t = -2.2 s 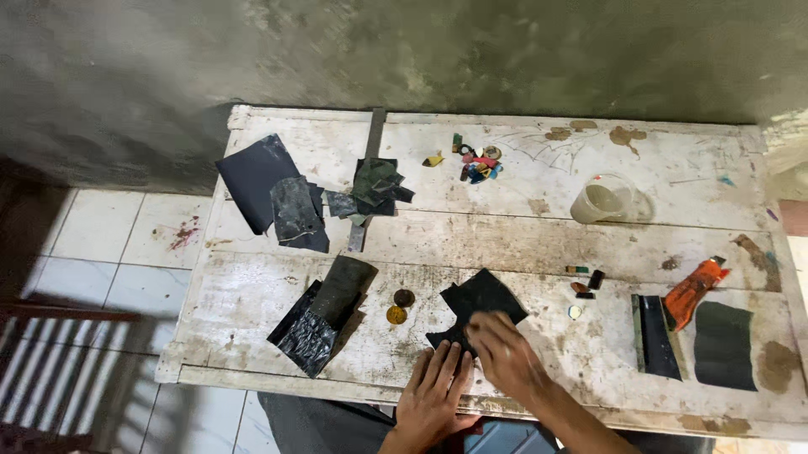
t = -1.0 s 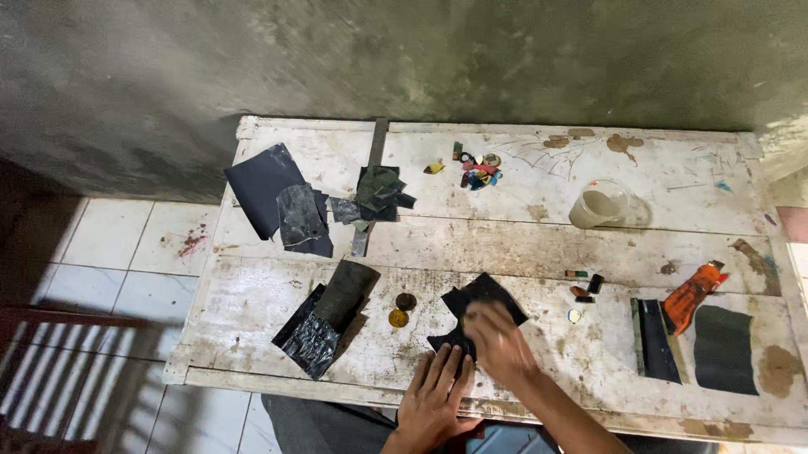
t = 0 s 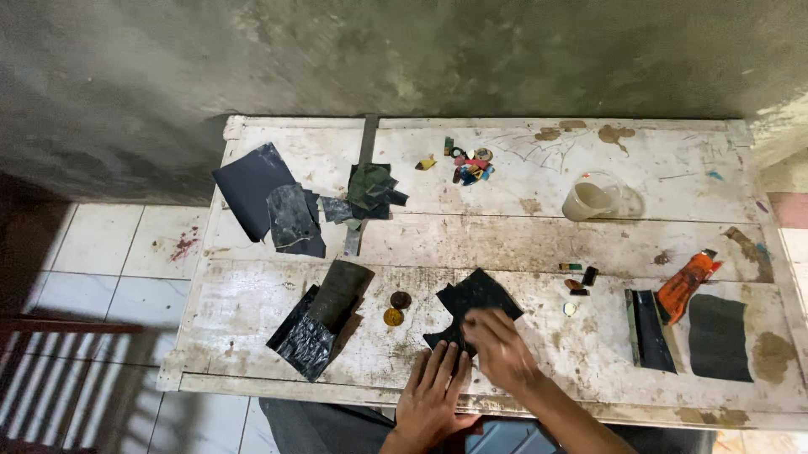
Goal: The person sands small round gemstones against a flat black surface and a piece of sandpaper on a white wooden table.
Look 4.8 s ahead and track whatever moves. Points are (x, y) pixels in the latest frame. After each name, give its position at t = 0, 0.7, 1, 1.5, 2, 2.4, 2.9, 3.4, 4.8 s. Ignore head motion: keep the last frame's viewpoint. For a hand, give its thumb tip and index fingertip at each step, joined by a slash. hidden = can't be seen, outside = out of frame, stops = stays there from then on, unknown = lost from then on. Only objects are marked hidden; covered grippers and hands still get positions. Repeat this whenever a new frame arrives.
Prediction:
right hand: (468, 332)/(466, 332) (478, 322)/(468, 325) (470, 311)/(460, 310) (466, 291)/(457, 294) (467, 319)/(463, 321) (481, 348)/(476, 342) (463, 331)/(466, 350) (461, 299)/(460, 295) (473, 337)/(475, 334)

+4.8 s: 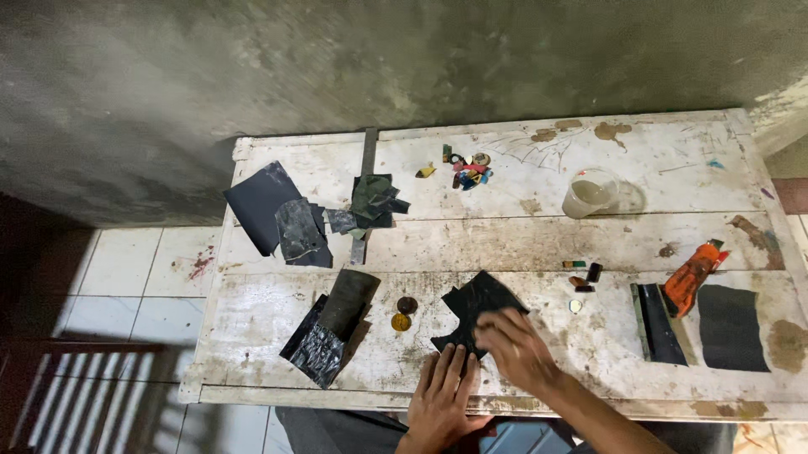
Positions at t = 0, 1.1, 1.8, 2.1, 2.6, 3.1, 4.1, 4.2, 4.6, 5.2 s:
right hand: (477, 338)/(478, 335) (469, 296)/(466, 298) (474, 296)/(469, 301) (478, 338)/(478, 337) (477, 329)/(471, 334) (476, 290)/(473, 293) (489, 338)/(484, 341) (482, 320)/(477, 324) (479, 341)/(477, 337) (483, 324)/(475, 331)

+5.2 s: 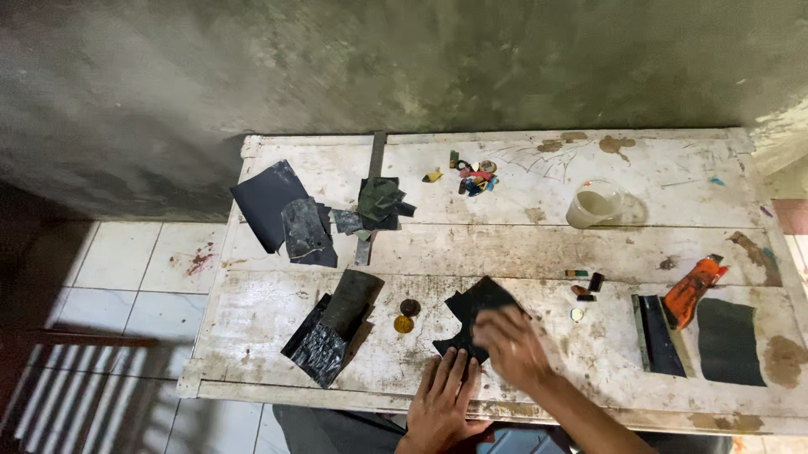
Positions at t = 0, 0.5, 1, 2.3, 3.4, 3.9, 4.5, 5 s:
round amber gemstone: hidden (517, 328) (564, 292) hidden (559, 275) (498, 321) (511, 323) (496, 333)
right hand: (486, 330)/(478, 337) (532, 330)/(513, 313) (579, 288)/(571, 302) (589, 209)/(577, 202) (568, 282)/(570, 276) (508, 339)/(513, 320) (505, 324)/(501, 308) (504, 339)/(504, 320)

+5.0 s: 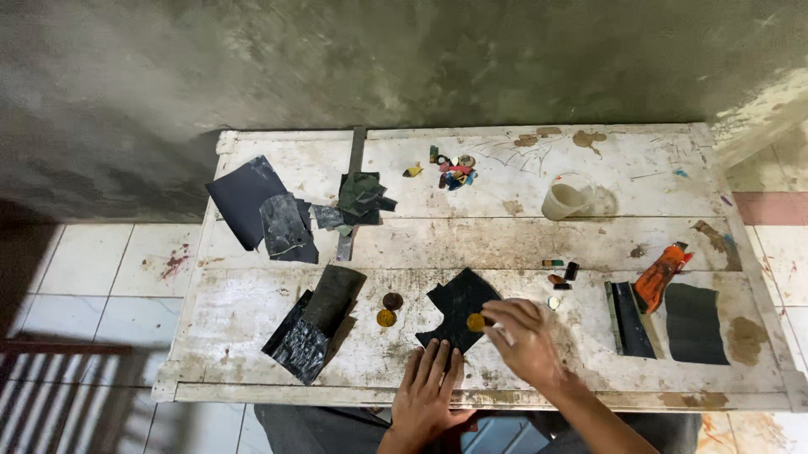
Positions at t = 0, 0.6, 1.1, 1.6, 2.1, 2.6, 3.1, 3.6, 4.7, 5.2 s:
round amber gemstone: (476, 323) (474, 306) (475, 303) (487, 303) (491, 303) (480, 319) (467, 337) (466, 341) hidden hidden
right hand: (483, 329)/(483, 310) (469, 313)/(471, 310) (471, 308)/(474, 305) (484, 309)/(486, 311) (484, 312)/(488, 305) (489, 306)/(493, 304) (468, 344)/(466, 337) (469, 342)/(470, 338) (478, 314)/(480, 316) (476, 307)/(476, 309)

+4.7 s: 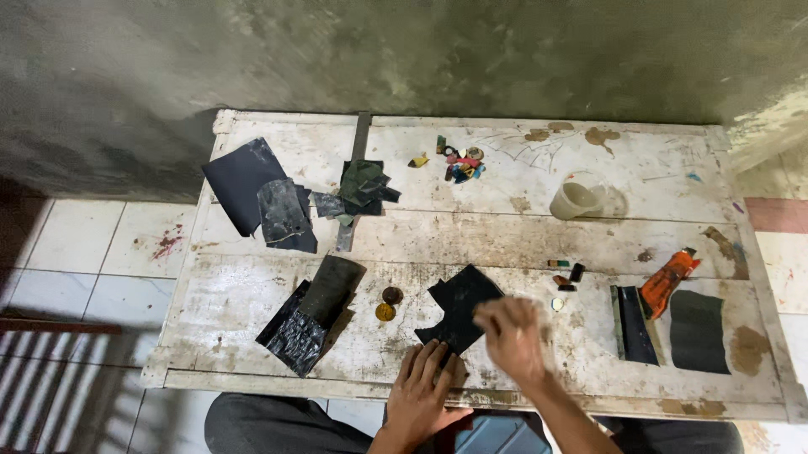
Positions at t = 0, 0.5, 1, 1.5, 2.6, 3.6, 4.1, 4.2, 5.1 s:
round amber gemstone: hidden hidden hidden hidden hidden (473, 323) (481, 313) (483, 311) (482, 305)
right hand: (478, 315)/(480, 317) (476, 308)/(476, 310) (472, 326)/(475, 322) (468, 333)/(469, 332) (480, 322)/(478, 321) (472, 326)/(472, 321) (477, 291)/(475, 290) (483, 314)/(482, 311) (481, 306)/(482, 304)

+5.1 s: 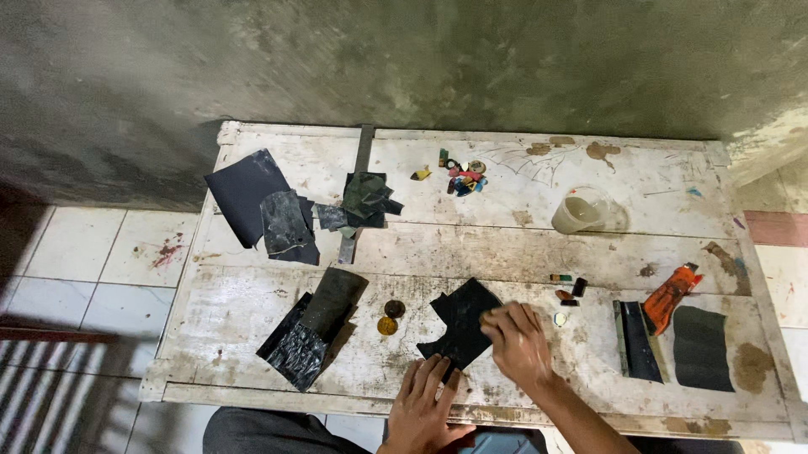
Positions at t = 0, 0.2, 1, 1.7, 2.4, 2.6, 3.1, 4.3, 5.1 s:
round amber gemstone: (486, 319) hidden hidden hidden (474, 357) (492, 312) hidden (493, 304) (475, 348)
right hand: (485, 320)/(486, 318) (482, 294)/(481, 298) (482, 326)/(482, 323) (484, 337)/(483, 339) (474, 358)/(476, 356) (485, 316)/(489, 314) (484, 320)/(485, 321) (490, 307)/(494, 308) (478, 349)/(479, 347)

